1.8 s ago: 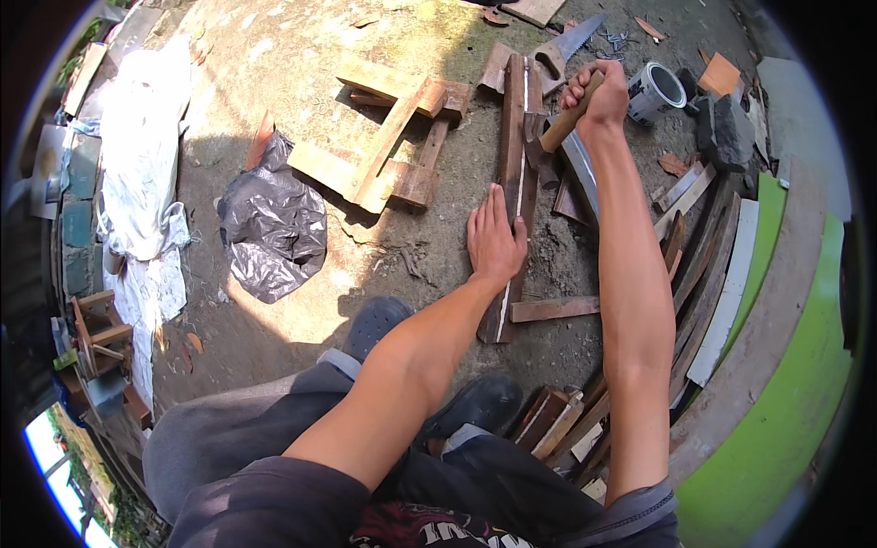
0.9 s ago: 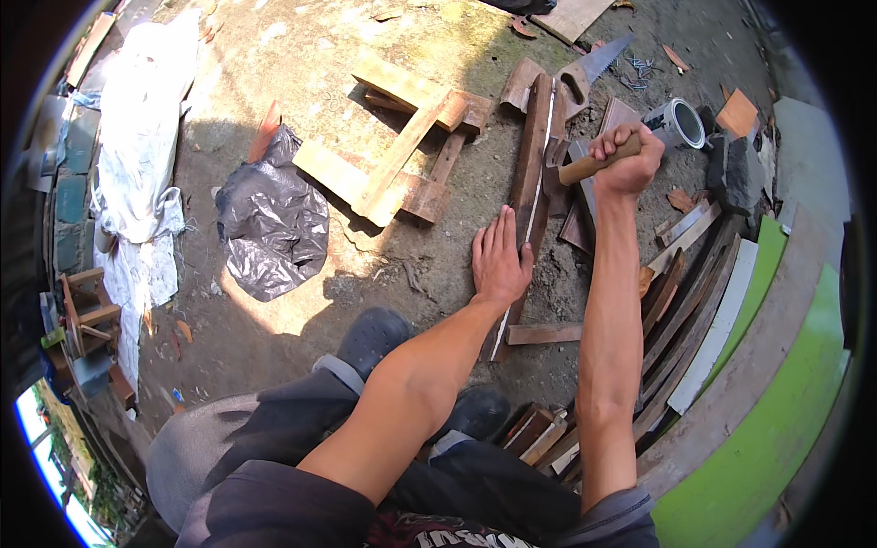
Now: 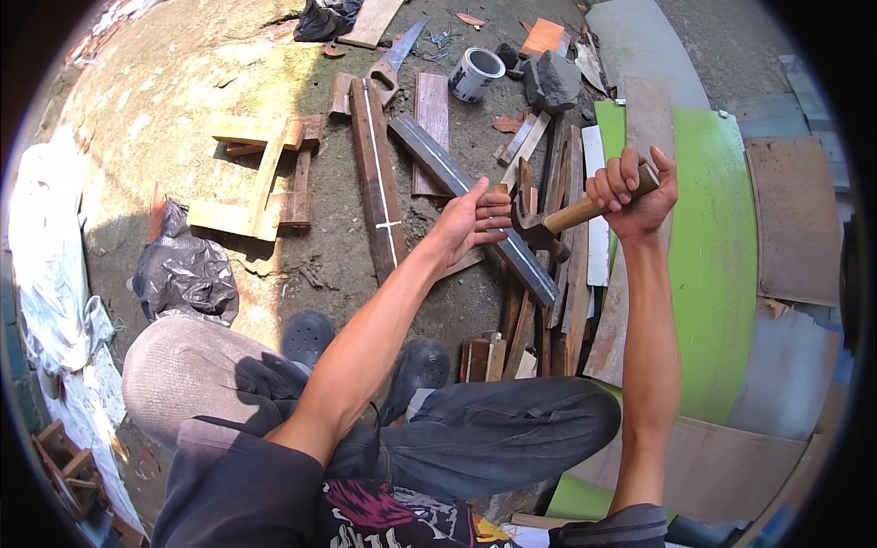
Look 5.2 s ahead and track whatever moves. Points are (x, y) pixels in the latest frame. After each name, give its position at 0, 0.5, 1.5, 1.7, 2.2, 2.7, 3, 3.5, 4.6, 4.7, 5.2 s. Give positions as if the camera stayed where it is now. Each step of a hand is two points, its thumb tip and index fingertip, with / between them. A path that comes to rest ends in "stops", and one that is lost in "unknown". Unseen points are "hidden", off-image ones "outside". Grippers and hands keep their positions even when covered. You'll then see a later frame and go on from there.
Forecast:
claw hammer with wooden handle: (565, 219) (482, 237) (491, 262) (498, 261) (495, 280) (468, 267) (500, 273) (405, 150) (402, 121) (403, 129) (400, 113)
left hand: (479, 175)/(498, 195) (430, 201)/(432, 206) (481, 231)/(471, 238) (479, 251)/(466, 240) (484, 267)/(471, 257) (467, 261)/(453, 257) (408, 213)/(379, 192) (382, 215)/(346, 196) (408, 221)/(363, 189) stops
right hand: (655, 147)/(637, 187) (435, 325)/(450, 313) (451, 329)/(461, 323) (455, 321)/(466, 317) (448, 333)/(460, 330) (457, 294)/(470, 297) (501, 222)/(504, 249) (421, 76)/(420, 95) (426, 49)/(420, 61) (425, 55)/(418, 67) (410, 37)/(404, 48)

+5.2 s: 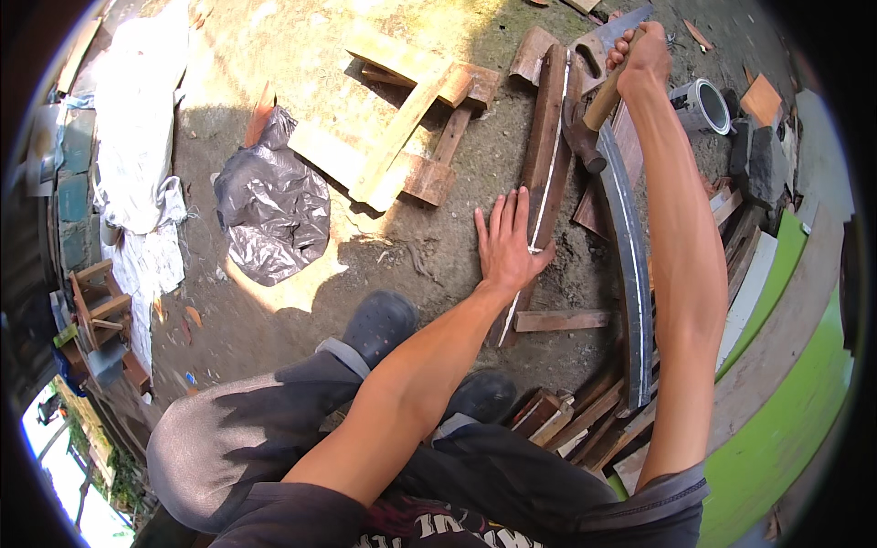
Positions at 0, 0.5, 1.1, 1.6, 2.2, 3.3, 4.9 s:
claw hammer with wooden handle: (598, 112) (614, 122) (617, 188) (603, 155) (636, 371) (594, 453) (581, 445)
brown wooden beam with white stripe: (540, 195) (540, 195) (540, 195) (540, 195) (540, 202) (527, 234) (536, 244)
left hand: (551, 246)/(519, 187) (551, 243)/(518, 182) (555, 241)/(523, 181) (558, 244)/(526, 184) (553, 247)/(505, 198) (521, 209)/(535, 225) (535, 241)/(525, 206)
right hand: (640, 24)/(628, 35) (686, 111)/(664, 120) (606, 189)/(600, 193) (581, 175)/(583, 179) (628, 421)/(644, 409) (583, 492)/(604, 490) (569, 479)/(592, 476)

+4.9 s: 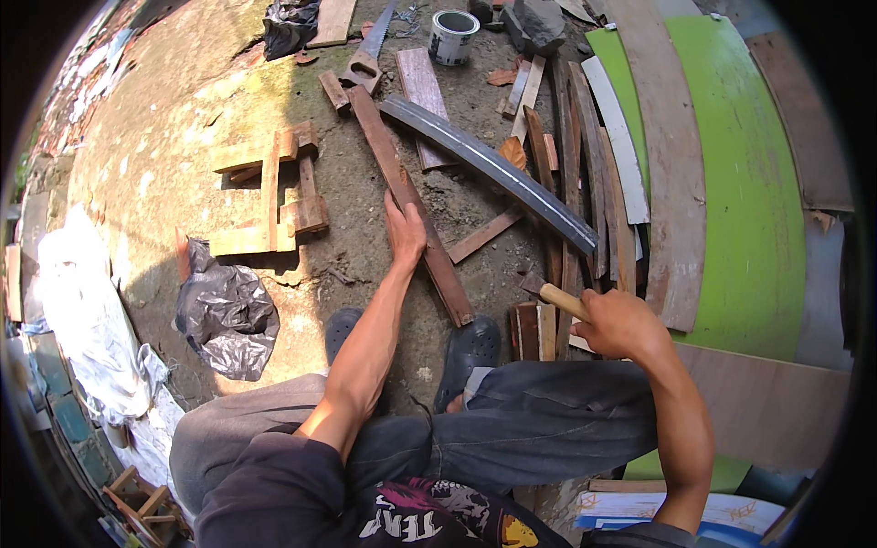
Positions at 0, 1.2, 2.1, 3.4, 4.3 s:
claw hammer with wooden handle: (556, 296) (548, 318) (486, 289) (426, 261) (431, 260)
left hand: (408, 201)/(388, 187) (418, 188)/(381, 168) (425, 185)/(384, 167) (433, 188)/(386, 167) (437, 191)/(383, 161)
right hand: (575, 328)/(596, 313) (566, 355)/(587, 338) (507, 323)/(529, 320) (441, 286)/(452, 291) (448, 270)/(465, 269)

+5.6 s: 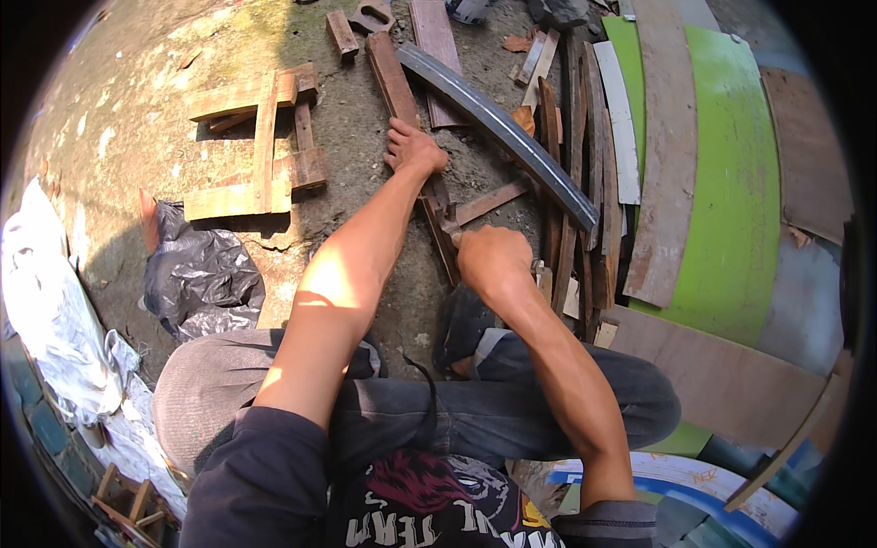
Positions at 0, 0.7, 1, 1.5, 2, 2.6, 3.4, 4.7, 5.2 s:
claw hammer with wooden handle: (454, 233) (460, 236) (475, 246) (459, 254) (467, 252) (478, 262) (473, 258) (467, 284) (472, 274)
brown wooden beam with white stripe: (415, 153) (431, 143) stops
dark gray beam with white stripe: (510, 130) (510, 130) (510, 130) (501, 126) (510, 122) (467, 232) (507, 124) (503, 233) (492, 224)
left hand: (441, 158)/(386, 121) (458, 138)/(421, 105) (498, 253)/(494, 234) (485, 250)/(470, 255) (492, 246)/(471, 252) (488, 247)/(475, 249) (487, 246)/(470, 252) (473, 254)/(466, 244) (487, 257)/(474, 255)
right hand: (473, 254)/(473, 256) (480, 271)/(483, 267) (491, 276)/(492, 260) (509, 164)/(529, 137) (541, 169)/(556, 145) (567, 223)/(552, 180) (594, 197)/(593, 147) (579, 232)/(554, 185) (582, 223)/(564, 175)

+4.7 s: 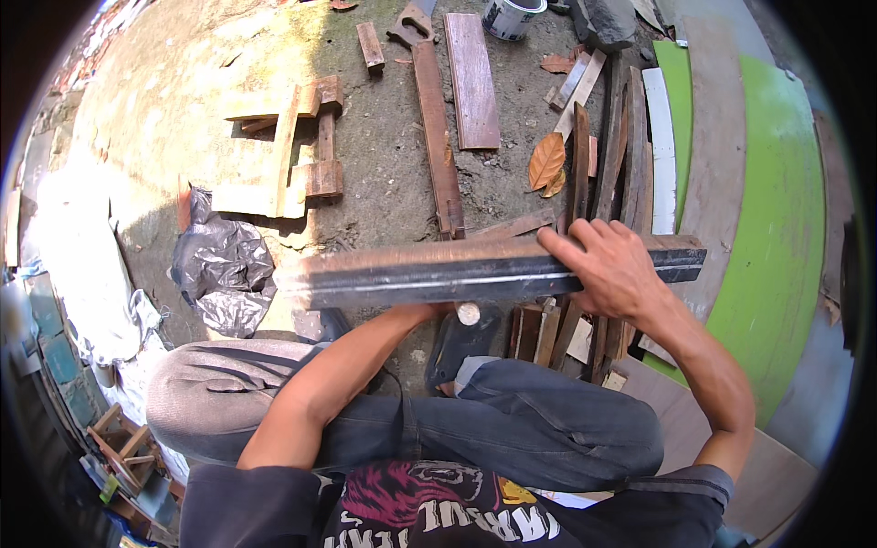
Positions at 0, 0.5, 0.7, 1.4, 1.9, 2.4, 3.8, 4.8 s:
claw hammer with wooden handle: (466, 311) (470, 303) (468, 288) (465, 291) (464, 293) (456, 295) (425, 340) (473, 124)
dark gray beam with white stripe: (493, 271) (482, 260) (485, 127) (488, 233) (518, 190) (574, 186) (572, 331) (574, 297)
left hand: (477, 282)/(473, 271) (489, 288)/(476, 284) (486, 283)/(472, 281) (487, 280)/(472, 284) (482, 283)/(469, 280) (478, 309)/(459, 287) (414, 332)/(411, 320) (511, 118)/(484, 132)
right hand: (582, 282)/(558, 227) (587, 272)/(569, 218) (580, 266)/(580, 205) (587, 260)/(574, 202) (600, 252)/(598, 190) (607, 286)/(626, 226) (559, 377)/(586, 362) (551, 328)/(582, 311)

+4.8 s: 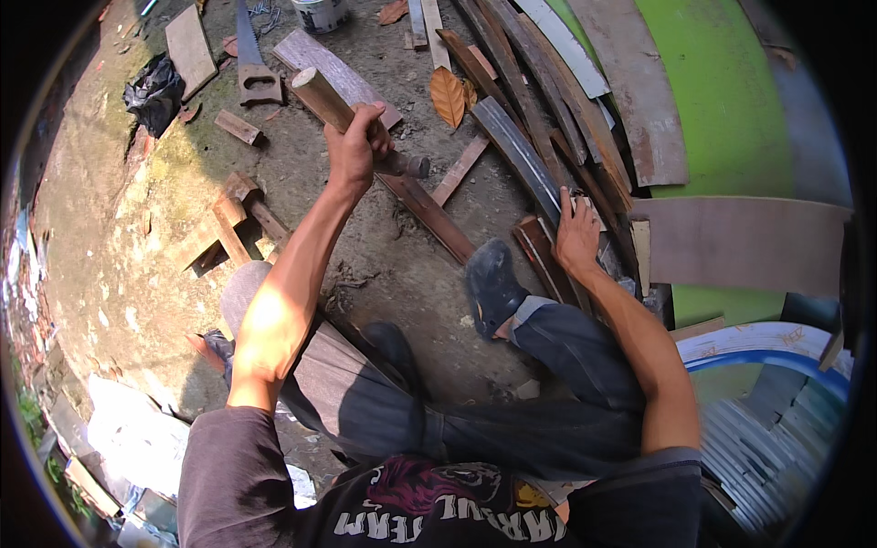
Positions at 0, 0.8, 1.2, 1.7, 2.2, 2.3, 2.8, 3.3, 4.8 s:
claw hammer with wooden handle: (359, 134) (469, 246) (477, 227) (482, 210) (470, 225) (471, 228) (483, 232) (471, 230) (460, 213)
short flat wooden slat: (460, 169) (471, 156) (500, 191) (509, 226) (484, 260) (486, 253) (475, 213) (469, 217) (473, 252)
left hand: (383, 104)/(372, 133) (486, 255)/(479, 248) (491, 238)/(484, 231) (495, 222)/(483, 219) (485, 236)/(478, 230) (487, 235)/(480, 230) (496, 244)/(491, 234) (485, 240)/(478, 234) (485, 205)/(477, 204)
right hand: (552, 226)/(567, 196) (468, 166)/(490, 154) (504, 201)/(515, 192) (493, 222)/(508, 220) (467, 248)/(487, 240) (461, 250)/(481, 239) (464, 252)/(476, 228) (465, 253)/(481, 230) (457, 255)/(483, 234)

